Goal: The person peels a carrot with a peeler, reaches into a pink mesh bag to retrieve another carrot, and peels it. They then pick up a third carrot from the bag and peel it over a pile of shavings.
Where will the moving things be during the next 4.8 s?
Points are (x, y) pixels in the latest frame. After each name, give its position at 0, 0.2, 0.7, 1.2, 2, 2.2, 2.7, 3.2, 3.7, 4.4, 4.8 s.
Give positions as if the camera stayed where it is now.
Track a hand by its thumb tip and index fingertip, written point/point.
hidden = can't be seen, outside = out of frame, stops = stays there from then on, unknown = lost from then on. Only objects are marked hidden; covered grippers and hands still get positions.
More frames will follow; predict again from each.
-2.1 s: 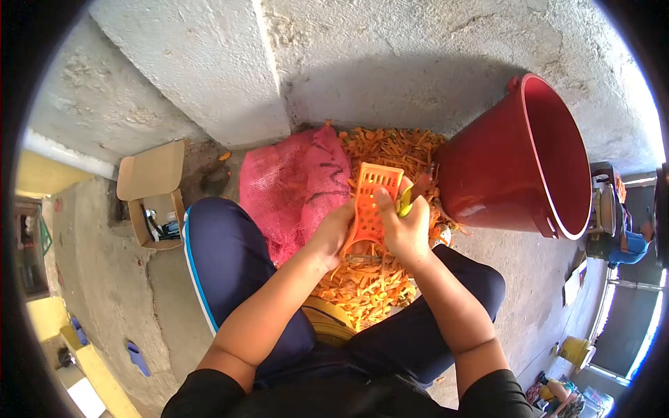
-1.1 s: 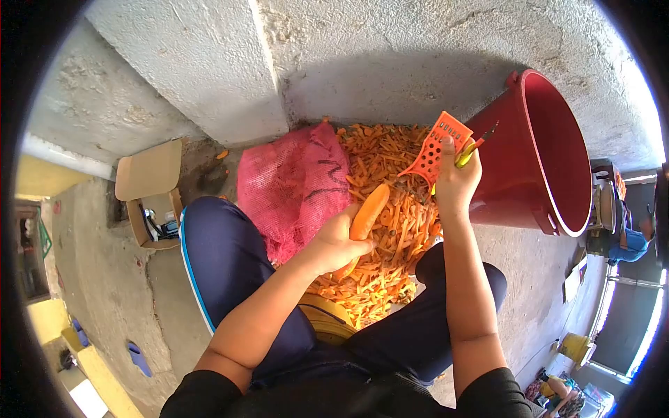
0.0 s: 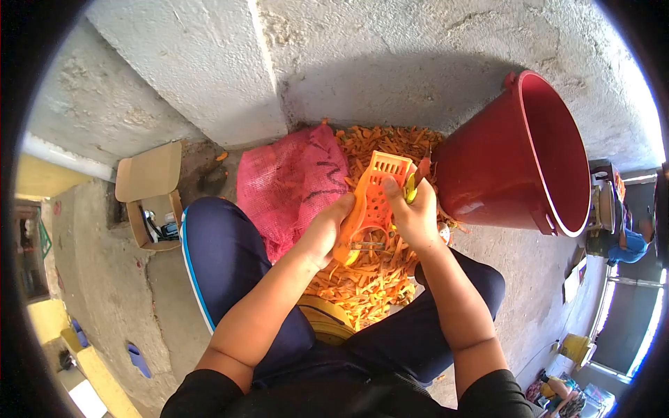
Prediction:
orange plastic peeler: (379, 195) (390, 192) (364, 205) (429, 150) (389, 181) (466, 146) (428, 155) (390, 182) (467, 145) (413, 169) (400, 172)
yellow-green handled knife: (412, 187) (419, 182) (398, 197) (462, 155) (424, 181) (488, 158) (462, 159) (425, 182) (491, 158) (446, 169) (432, 178)
slender carrot: (352, 222) (352, 208) (353, 244) (370, 231) (355, 245) (373, 241) (361, 225) (357, 223) (366, 233) (329, 196) (333, 217)
left hand: (347, 195)/(368, 200) (342, 193)/(364, 197) (345, 194)/(370, 196) (368, 214)/(383, 223) (345, 192)/(378, 215) (372, 225)/(386, 238) (363, 216)/(375, 220) (347, 199)/(372, 218) (359, 208)/(377, 230) (345, 201)/(330, 184) (360, 221)/(337, 213)
right hand: (387, 177)/(384, 168) (392, 178)/(389, 170) (371, 188)/(370, 183) (446, 137)/(444, 141) (404, 163)/(411, 174) (479, 138)/(475, 142) (441, 143)/(438, 142) (400, 168)/(400, 163) (482, 138)/(478, 137) (427, 155)/(422, 150) (418, 161)/(415, 155)

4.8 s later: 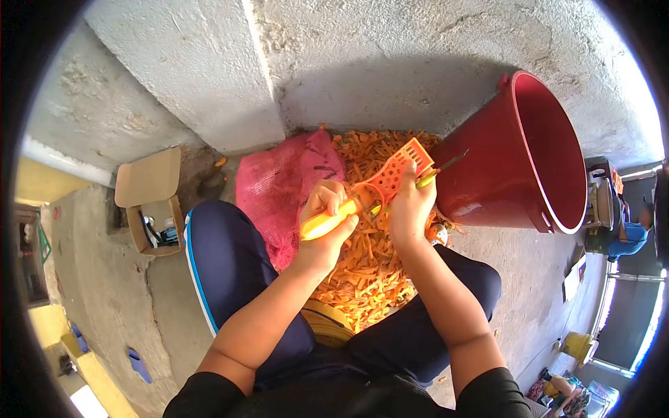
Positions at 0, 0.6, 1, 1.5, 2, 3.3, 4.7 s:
orange plastic peeler: (395, 173) (418, 158) (404, 168) (351, 229) (346, 230) (341, 230) (366, 205)
yellow-green handled knife: (426, 179) (444, 161) (432, 162) (367, 212) (362, 210) (361, 207) (379, 188)
slender carrot: (329, 218) (330, 202) (333, 202) (314, 191) (317, 194) (317, 195) (333, 207)
left hand: (356, 222)/(333, 214) (337, 198)/(325, 188) (318, 177)/(326, 178) (313, 185)/(306, 183) (311, 197)/(301, 193) (328, 183)/(327, 186) (353, 202)/(346, 199)
right hand: (412, 162)/(409, 157) (431, 147)/(426, 144) (411, 154)/(409, 155) (352, 218)/(348, 212) (349, 213)/(351, 212) (350, 211)/(347, 206) (369, 193)/(368, 197)

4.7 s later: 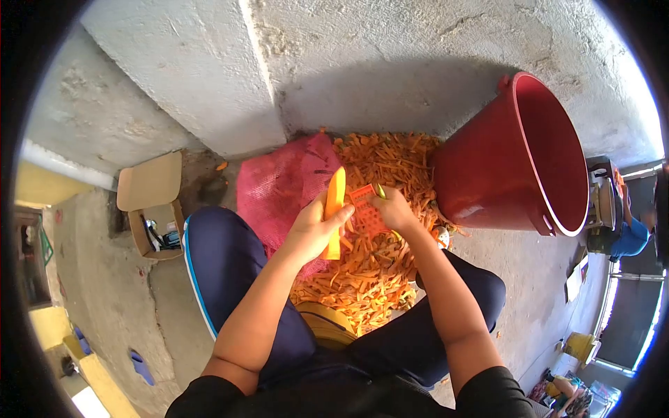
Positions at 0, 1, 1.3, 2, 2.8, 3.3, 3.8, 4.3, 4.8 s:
orange plastic peeler: (367, 210) (380, 259) (383, 273) (438, 236) (411, 206) (394, 201) (391, 199) (392, 198) (422, 189)
yellow-green handled knife: (379, 192) hidden hidden (441, 212) (410, 189) (395, 187) (392, 187) (391, 186) (440, 167)
slender carrot: (333, 213) (377, 273) (598, 192) hidden hidden hidden hidden hidden hidden
pink mesh bag: (284, 191) (284, 191) (284, 191) (292, 202) (295, 192) (301, 191) (296, 203) (297, 198) (295, 197)
left hand: (353, 208)/(346, 205) (370, 281)/(375, 269) (578, 171)/(598, 140) (300, 243)/(300, 240) (322, 210)/(319, 209) (344, 210)/(344, 212) (322, 228)/(321, 227) (322, 220)/(320, 221) (319, 212)/(316, 220)
right hand: (370, 197)/(369, 201) (362, 261)/(363, 258) (370, 252)/(369, 247) (439, 218)/(444, 214) (411, 191)/(417, 187) (398, 189)/(401, 185) (395, 190)/(398, 184) (399, 190)/(401, 183) (422, 164)/(417, 170)

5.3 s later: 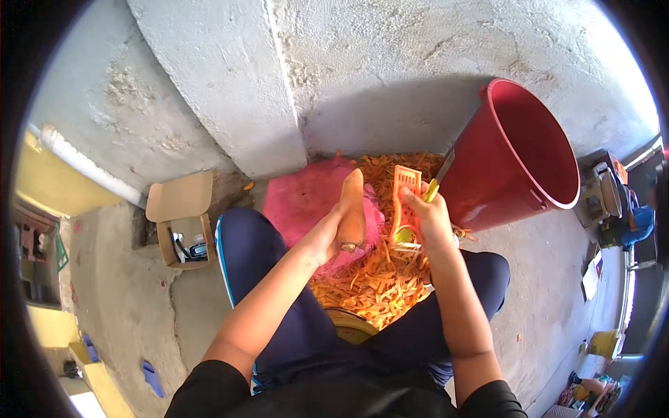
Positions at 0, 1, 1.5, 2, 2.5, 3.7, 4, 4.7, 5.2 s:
orange plastic peeler: (406, 202) (412, 181) (390, 205) (384, 212) (398, 205) (393, 207) (370, 224) (394, 205) (378, 219)
yellow-green handled knife: (433, 188) (436, 180) (422, 206) (412, 209) (428, 208) (424, 205) (393, 225) (424, 205) (404, 218)
thick carrot: (352, 211) (378, 239) (365, 226) (369, 250) (370, 233) (368, 235) (364, 259) (370, 237) (370, 256)
left hand: (347, 201)/(361, 207) (371, 211)/(389, 227) (368, 204)/(389, 211) (369, 207)/(388, 218) (370, 214)/(386, 226) (370, 214)/(387, 223) (373, 215)/(387, 223) (370, 217)/(390, 229) (369, 213)/(389, 221)
right hand: (405, 189)/(402, 185) (418, 169)/(425, 172) (394, 196)/(402, 190) (393, 199)/(406, 199) (400, 195)/(409, 191) (393, 196)/(402, 194) (371, 217)/(382, 207) (396, 196)/(403, 193) (382, 207)/(397, 206)

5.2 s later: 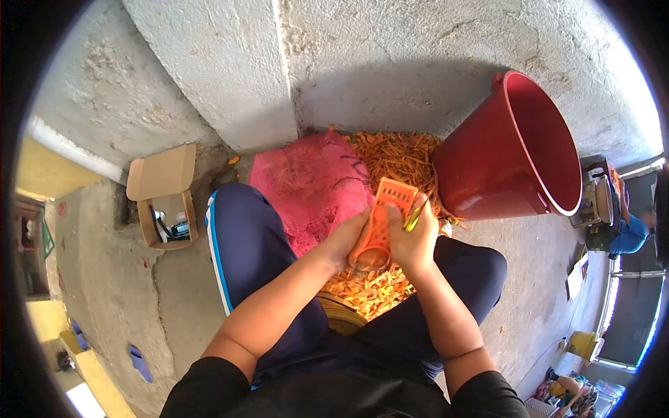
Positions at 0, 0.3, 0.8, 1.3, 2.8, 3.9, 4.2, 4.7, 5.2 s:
orange plastic peeler: (384, 217) (450, 168) (373, 222) (432, 176) (393, 208) (383, 213) (376, 219) (443, 177) (376, 220)
yellow-green handled knife: (413, 218) (475, 170) (400, 225) (455, 178) (428, 208) (421, 213) (406, 219) (472, 183) (403, 222)
thick carrot: (369, 254) (381, 251) (362, 257) (374, 248) (362, 223) (359, 235) (362, 254) (369, 243) (361, 255)
left hand: (370, 206)/(392, 215) (381, 224)/(398, 241) (373, 210)/(387, 214) (377, 223)/(392, 232) (365, 205)/(383, 216) (363, 209)/(382, 218) (365, 214)/(383, 218) (367, 218)/(385, 228) (362, 207)/(382, 216)
right hand: (389, 204)/(405, 204) (456, 159)/(463, 162) (377, 210)/(392, 206) (437, 169)/(447, 169) (402, 195)/(403, 189) (393, 198)/(397, 194) (381, 203)/(396, 204) (454, 166)/(456, 169) (384, 206)/(398, 208)

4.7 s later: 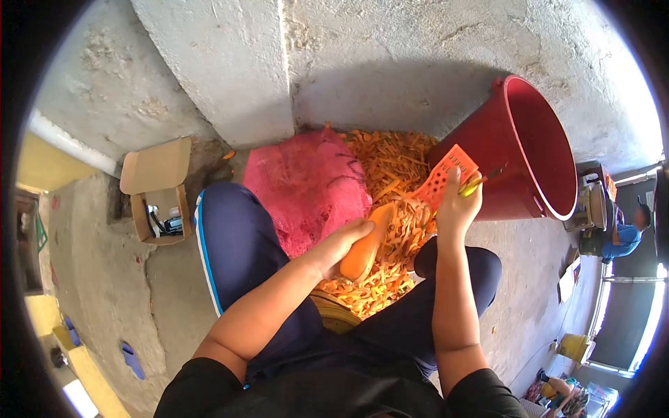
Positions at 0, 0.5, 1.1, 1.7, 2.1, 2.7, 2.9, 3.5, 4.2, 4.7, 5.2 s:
orange plastic peeler: (443, 179) (376, 220) (439, 178) (398, 246) (400, 254) (430, 187) (427, 186) (448, 182) (436, 209) (393, 233) (398, 248)
yellow-green handled knife: (471, 186) (403, 222) (466, 181) (397, 218) (399, 231) (454, 186) (454, 188) (473, 183) (433, 209) (410, 215) (396, 223)
thick carrot: (367, 242) (358, 255) (366, 240) (360, 230) (371, 231) (374, 233) (377, 232) (379, 236) (381, 211) (358, 185) (365, 212)
left hand: (366, 218)/(384, 228) (360, 206)/(381, 215) (381, 246)/(385, 223) (378, 238)/(378, 218) (374, 250)/(377, 233) (378, 247)/(369, 227) (378, 247)/(369, 229) (385, 249)/(376, 232) (363, 226)/(368, 200) (370, 214)/(363, 189) (375, 231)/(374, 201)
right hand: (455, 168)/(456, 171) (385, 206)/(398, 208) (453, 166)/(455, 168) (390, 227)/(390, 216) (385, 240)/(383, 228) (443, 174)/(442, 183) (444, 173)/(440, 181) (462, 173)/(457, 180) (430, 184)/(415, 176) (394, 211)/(395, 217) (396, 229)/(395, 223)

